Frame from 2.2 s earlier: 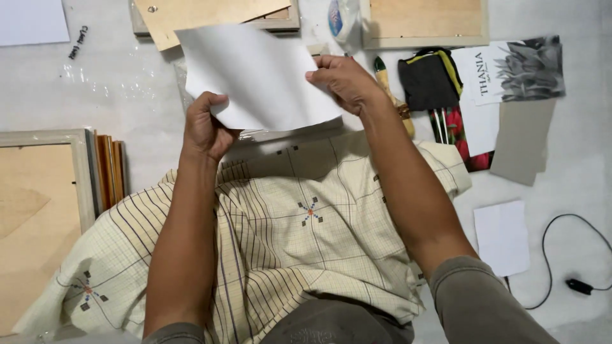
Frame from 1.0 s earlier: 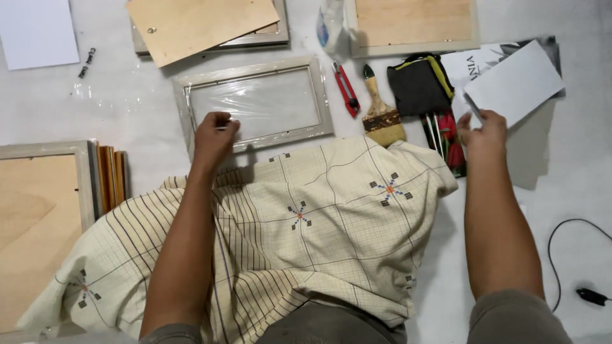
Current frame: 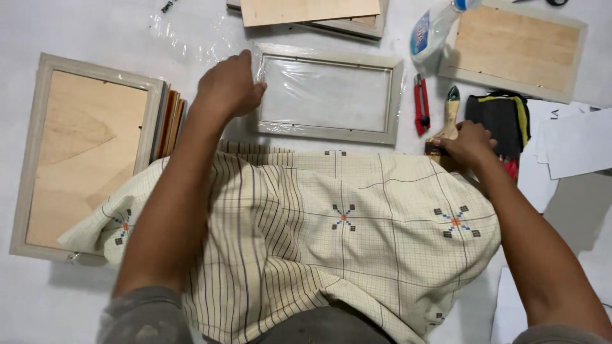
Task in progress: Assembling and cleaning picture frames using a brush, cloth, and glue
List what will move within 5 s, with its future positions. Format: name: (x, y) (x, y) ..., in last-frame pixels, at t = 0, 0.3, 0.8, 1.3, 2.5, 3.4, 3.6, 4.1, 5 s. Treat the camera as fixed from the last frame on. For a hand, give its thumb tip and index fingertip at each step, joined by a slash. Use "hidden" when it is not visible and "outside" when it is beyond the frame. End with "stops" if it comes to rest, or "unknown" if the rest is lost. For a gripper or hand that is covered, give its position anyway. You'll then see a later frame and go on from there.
wide wooden paintbrush: (448, 130) (465, 96) (427, 119) (438, 118) (371, 70) (371, 64) (367, 53) (313, 63) (308, 69)
gray picture frame with clear pane: (327, 94) (327, 94) (342, 87) (343, 89) (321, 80) stops
left hand: (259, 85)/(241, 58) (269, 118)/(249, 126) (264, 112)/(255, 113) (264, 105)/(250, 109) (257, 108)/(259, 93) (257, 108)/(260, 87) (256, 108)/(258, 83) (255, 107)/(256, 76) (253, 102)/(255, 67)
right hand: (434, 142)/(458, 132) (456, 104)/(468, 99) (418, 100)/(420, 99) (421, 96)/(427, 105) (393, 86)/(404, 93) (410, 74)/(413, 74) (406, 61)/(409, 58) (362, 83)/(363, 75) (357, 86)/(356, 80)

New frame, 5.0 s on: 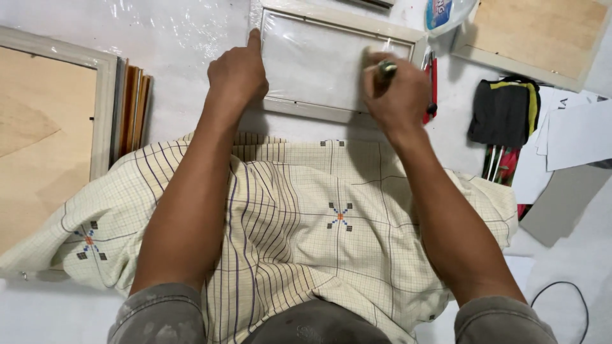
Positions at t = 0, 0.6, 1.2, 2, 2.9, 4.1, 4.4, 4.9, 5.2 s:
wide wooden paintbrush: (377, 69) (349, 61) (313, 63) (312, 59) (343, 26) (426, 76) (445, 66) (386, 85) (381, 57)
left hand: (248, 75)/(251, 31) (252, 77)/(254, 33) (260, 86)/(256, 37) (291, 124)/(252, 47) (291, 121)/(253, 46) (290, 125)/(251, 48) (292, 127)/(251, 53) (291, 123)/(254, 49) (294, 122)/(258, 48)
right hand: (375, 67)/(374, 60) (358, 60)/(359, 49) (332, 46)/(329, 50) (331, 44)/(325, 50) (359, 13)/(356, 19) (451, 61)/(450, 63) (456, 52)/(459, 50) (405, 96)/(399, 80) (395, 75)/(387, 58)

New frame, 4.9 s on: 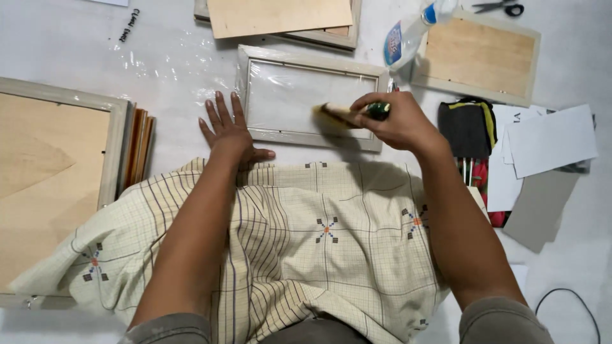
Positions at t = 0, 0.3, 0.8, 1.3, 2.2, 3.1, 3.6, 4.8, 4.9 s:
wide wooden paintbrush: (346, 115) (336, 93) (288, 128) (282, 92) (334, 123) (383, 102) (394, 80) (322, 90) (293, 125)
left hand: (271, 156)/(233, 96) (274, 155)/(236, 95) (273, 153)/(238, 94) (256, 143)/(237, 91) (276, 148)/(239, 89) stops
right hand: (364, 123)/(357, 110) (353, 106)/(344, 93) (313, 148)/(290, 131) (297, 118)/(285, 107) (363, 156)/(346, 129) (392, 93)/(391, 88) (392, 84)/(390, 74) (341, 102)/(324, 88) (317, 138)/(300, 126)

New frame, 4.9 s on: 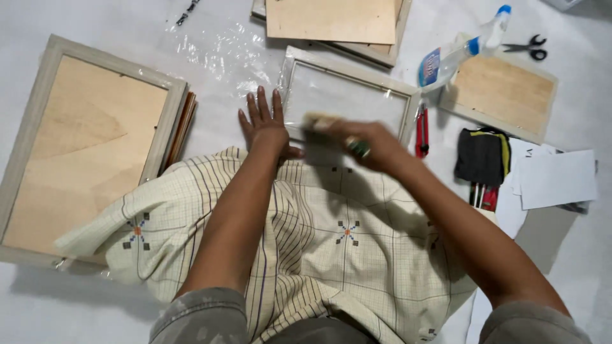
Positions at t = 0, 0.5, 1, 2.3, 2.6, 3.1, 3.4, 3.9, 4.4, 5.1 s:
wide wooden paintbrush: (332, 132) (321, 103) (316, 113) (451, 154) (439, 152) (434, 152) stops
dark gray and yellow cloth: (482, 157) (482, 157) (482, 157) (482, 157) (482, 157) (480, 144) (483, 141) (546, 131) (478, 112) (389, 98)
left hand: (303, 155)/(275, 94) (286, 140)/(275, 94) (291, 145)/(274, 94) (302, 154)/(272, 93) (303, 155)/(273, 93) (302, 155)/(271, 94) (302, 153)/(270, 92) (314, 142)/(277, 82) (312, 116)/(279, 113) (362, 88)/(358, 97)
right hand: (346, 148)/(333, 134) (327, 123)/(313, 109) (321, 135)/(306, 116) (443, 147)/(445, 139) (442, 147)/(442, 135) (456, 151)/(463, 148) (484, 150)/(494, 150) (563, 146)/(561, 139) (500, 94)/(489, 89) (404, 74)/(400, 72)

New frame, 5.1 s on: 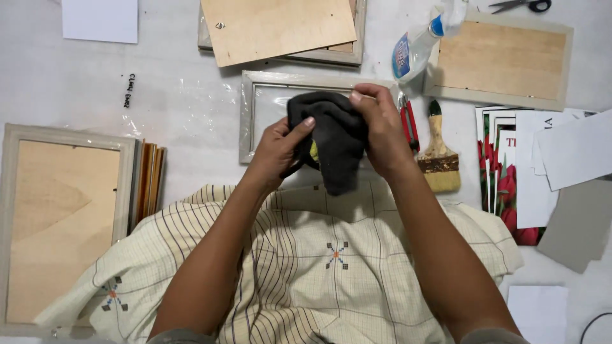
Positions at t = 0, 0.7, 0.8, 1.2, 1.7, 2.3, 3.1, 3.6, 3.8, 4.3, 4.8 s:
dark gray and yellow cloth: (329, 134) (319, 127) (324, 127) (320, 119) (342, 121) (338, 151) (335, 112) (306, 127) (306, 129) (328, 140) (331, 136)
left hand: (310, 120)/(311, 127) (301, 119)/(298, 114) (294, 118)/(288, 112) (289, 112)/(280, 100) (315, 128)/(311, 103) (310, 141)/(316, 133) (317, 127)/(302, 97) (296, 113)/(298, 121) (292, 107)/(297, 121) (311, 139)/(310, 127) (294, 171)/(233, 153)
right hand: (355, 94)/(358, 86) (361, 113)/(357, 102) (382, 110)/(372, 103) (357, 113)/(355, 113) (346, 123)/(348, 116) (354, 134)/(345, 131) (351, 119)/(354, 106) (316, 162)/(312, 104) (328, 146)/(313, 114) (321, 157)/(322, 139) (343, 137)/(337, 119)

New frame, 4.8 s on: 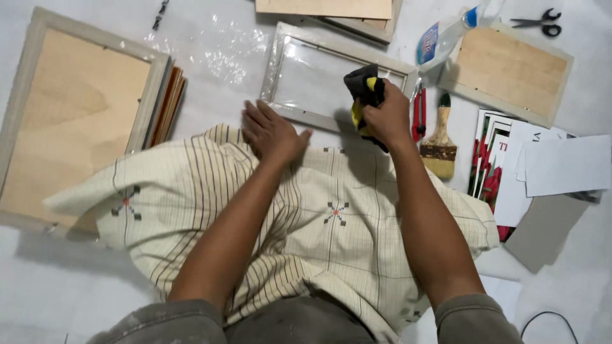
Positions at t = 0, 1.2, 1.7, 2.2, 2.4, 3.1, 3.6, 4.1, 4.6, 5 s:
dark gray and yellow cloth: (366, 100) (292, 104) (305, 55) (293, 99) (300, 67) (293, 100) (305, 81) (322, 59) (321, 112) (342, 60)
left hand: (312, 134)/(256, 103) (291, 122)/(235, 93) (297, 112)/(236, 94) (288, 116)/(240, 87) (297, 111)/(238, 86) (287, 115)/(239, 89) (301, 116)/(237, 88) (298, 114)/(233, 87) (302, 114)/(236, 86) (301, 109)/(237, 91)
right hand: (370, 108)/(367, 90) (298, 112)/(287, 92) (305, 51)/(294, 34) (302, 104)/(287, 81) (304, 64)/(293, 51) (298, 104)/(285, 86) (307, 91)/(301, 72) (334, 71)/(323, 49) (336, 120)/(317, 101) (350, 63)/(342, 50)

